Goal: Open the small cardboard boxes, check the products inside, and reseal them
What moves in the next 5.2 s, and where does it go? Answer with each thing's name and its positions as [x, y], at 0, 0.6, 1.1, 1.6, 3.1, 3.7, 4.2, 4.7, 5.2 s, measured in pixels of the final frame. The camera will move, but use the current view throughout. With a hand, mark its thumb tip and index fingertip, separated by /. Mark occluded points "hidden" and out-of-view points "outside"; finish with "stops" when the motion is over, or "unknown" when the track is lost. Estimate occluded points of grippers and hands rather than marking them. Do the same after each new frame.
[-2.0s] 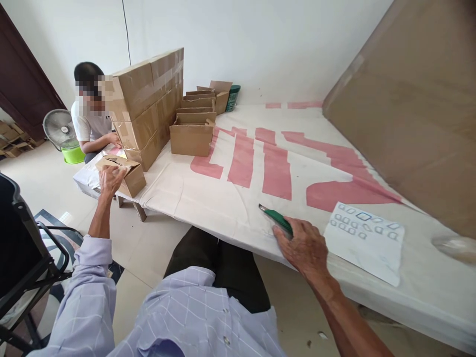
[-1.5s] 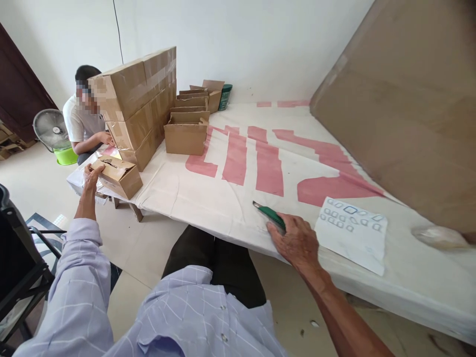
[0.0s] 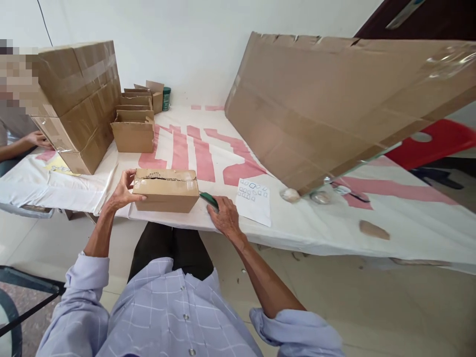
small cardboard box: [166, 189] [169, 192] [160, 190] [163, 189] [179, 189] [182, 191] [185, 192] [180, 195] [180, 195]
green utility knife: [209, 199] [209, 200] [209, 199] [210, 200] hidden [217, 209] hidden hidden hidden
small white label sticker: hidden hidden hidden hidden [167, 185] [178, 189] [186, 190] [183, 192] [182, 191]
left hand: [146, 199]/[136, 175] [150, 201]/[141, 182] [144, 198]/[136, 179] [147, 201]/[141, 181] [164, 213]/[157, 174] [173, 215]/[168, 176] [179, 215]/[174, 176] stops
right hand: [209, 206]/[209, 198] [209, 206]/[209, 198] [211, 206]/[209, 198] [212, 205]/[210, 198] [203, 185]/[198, 174] [220, 173]/[214, 166] [193, 185]/[185, 188] [188, 187]/[183, 193] [185, 186]/[181, 192]

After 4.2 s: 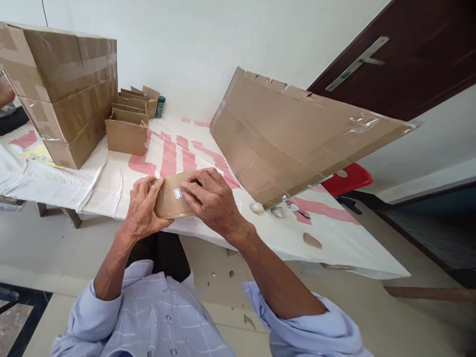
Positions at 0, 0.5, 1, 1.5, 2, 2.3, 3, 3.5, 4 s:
right hand: [186, 189]/[177, 191] [181, 191]/[175, 196] [178, 189]/[174, 195] [177, 188]/[174, 193] [176, 187]/[175, 193] [178, 186]/[174, 190] stops

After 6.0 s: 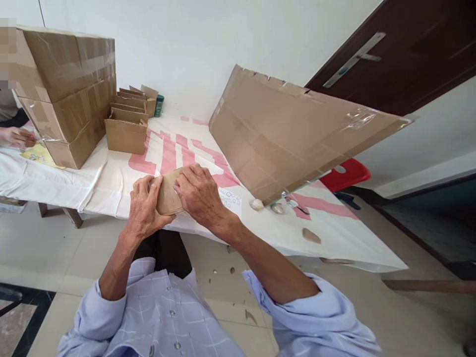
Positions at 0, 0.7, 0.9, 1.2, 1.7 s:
small cardboard box: [172, 192] [168, 189] [165, 188] [161, 189] [162, 193]
left hand: [170, 213]/[165, 177] [160, 212]/[151, 175] [155, 211]/[145, 175] [150, 210]/[137, 175] [149, 211]/[137, 181]
right hand: [179, 182]/[174, 189] [189, 178]/[190, 186] [187, 178]/[190, 188] [185, 181]/[187, 190] [189, 181]/[190, 190]

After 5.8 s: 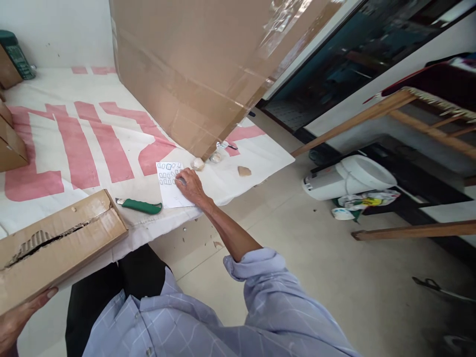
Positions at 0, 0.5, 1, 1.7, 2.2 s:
small cardboard box: hidden hidden [65, 246] [86, 259] [88, 261]
right hand: [177, 181]/[175, 181] [175, 181]/[173, 180] [171, 185]/[166, 179] [135, 233]/[125, 222] [132, 231]/[124, 209]

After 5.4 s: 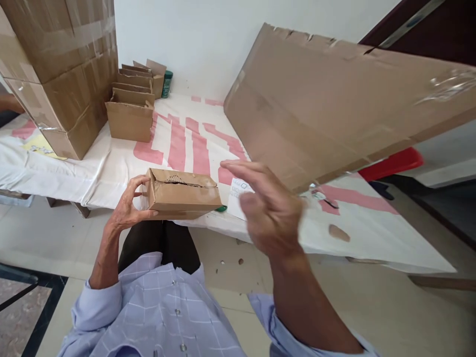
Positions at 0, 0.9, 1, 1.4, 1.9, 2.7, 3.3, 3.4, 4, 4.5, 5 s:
small cardboard box: [184, 194] [176, 195] [174, 195] [175, 196] [175, 196] [172, 200] [168, 193] stops
green utility knife: [221, 208] [221, 208] [221, 208] [221, 208] [221, 208] [221, 208] [221, 186] [233, 177] [242, 183] [267, 177] [225, 189]
left hand: [158, 213]/[151, 179] [149, 210]/[149, 183] [151, 209]/[149, 184] [148, 210]/[151, 177] [150, 211]/[153, 173] [149, 220]/[150, 190] [145, 211]/[147, 182] [145, 211]/[147, 183] [145, 211]/[149, 182] [146, 210]/[148, 176] [147, 210]/[144, 168]
right hand: [233, 189]/[219, 172] [200, 196]/[198, 179] [198, 198]/[196, 180] [196, 200]/[196, 181] [195, 189]/[193, 173] [225, 197]/[232, 195] [217, 194]/[216, 196] [226, 187]/[223, 193] [214, 187]/[213, 190] [236, 180]/[237, 181] [219, 195]/[217, 193]

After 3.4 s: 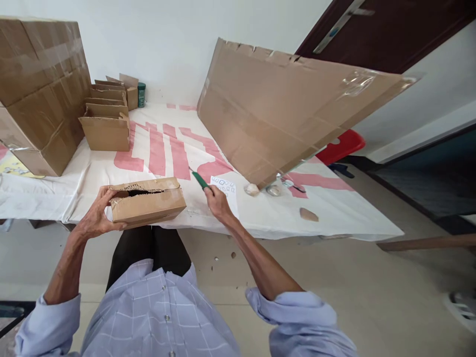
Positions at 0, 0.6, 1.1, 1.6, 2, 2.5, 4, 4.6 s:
green utility knife: [200, 180] [184, 190] [208, 181] [198, 192] [195, 195] [195, 195] [195, 195] hidden
left hand: [127, 223]/[126, 195] [126, 223]/[128, 194] [127, 221]/[126, 188] [128, 221]/[122, 180] [129, 219]/[118, 176] [128, 217]/[120, 177] [131, 226]/[122, 183] [127, 223]/[122, 183]
right hand: [203, 189]/[201, 194] [187, 191]/[187, 193] [205, 182]/[208, 183] [199, 196]/[198, 195] [185, 182]/[183, 177] [163, 192]/[160, 186] [153, 212]/[155, 209] [151, 207]/[152, 203]

